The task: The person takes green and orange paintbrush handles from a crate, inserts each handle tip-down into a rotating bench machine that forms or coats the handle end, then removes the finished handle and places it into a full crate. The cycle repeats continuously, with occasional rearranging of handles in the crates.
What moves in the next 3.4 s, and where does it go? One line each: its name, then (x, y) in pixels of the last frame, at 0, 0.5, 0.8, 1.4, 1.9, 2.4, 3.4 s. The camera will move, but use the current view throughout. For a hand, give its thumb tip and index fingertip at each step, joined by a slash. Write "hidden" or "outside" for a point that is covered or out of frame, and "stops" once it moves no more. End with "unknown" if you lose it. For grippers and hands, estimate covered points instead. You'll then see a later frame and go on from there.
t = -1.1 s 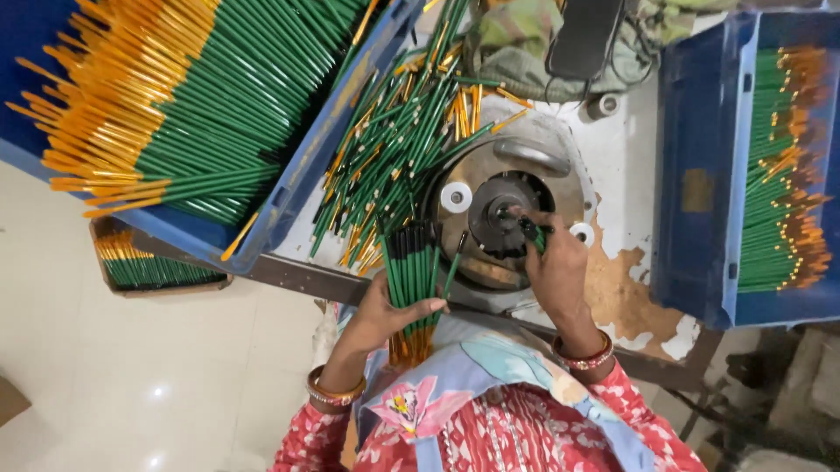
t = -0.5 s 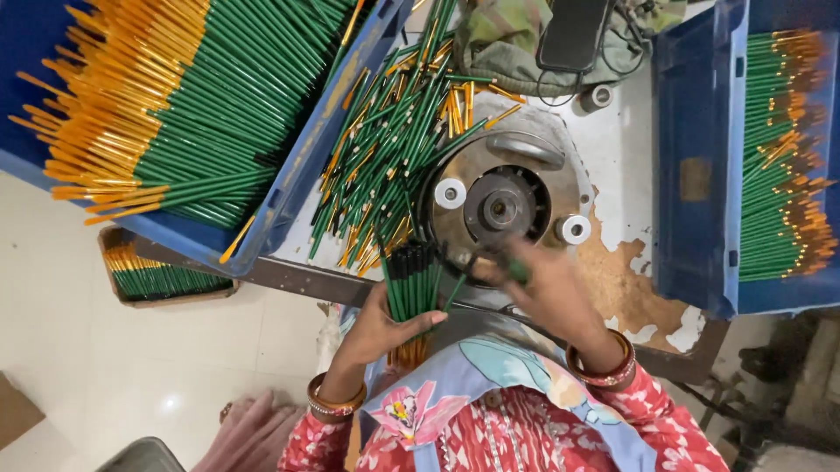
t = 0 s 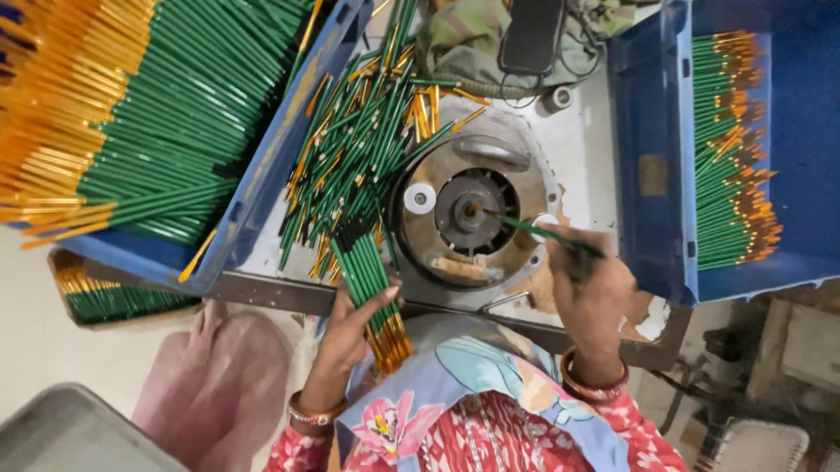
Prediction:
bundle of green paintbrushes with orange tips: (371, 294) (370, 284) (379, 298) (379, 302) (380, 285) (393, 295) (380, 290)
small bunch of green paintbrushes: (580, 260) (497, 224) (498, 219) (603, 249) (499, 223) (526, 262) (496, 228)
single green paintbrush: (528, 228) (500, 214) (505, 212) hidden hidden hidden hidden
single green paintbrush: hidden hidden hidden (529, 227) (504, 215) hidden hidden
single green paintbrush: hidden hidden hidden hidden hidden (424, 276) (500, 217)
left hand: (392, 294)/(381, 264) (391, 283)/(380, 264) (399, 293)/(395, 279) (397, 293)/(389, 264) (399, 280)/(388, 262) (417, 306)/(411, 286) (398, 284)/(394, 266)
right hand: (545, 242)/(564, 229) (497, 237)/(503, 209) (495, 232)/(495, 208) (562, 230)/(568, 222) (503, 231)/(501, 207) (493, 262)/(490, 240) (500, 232)/(501, 208)

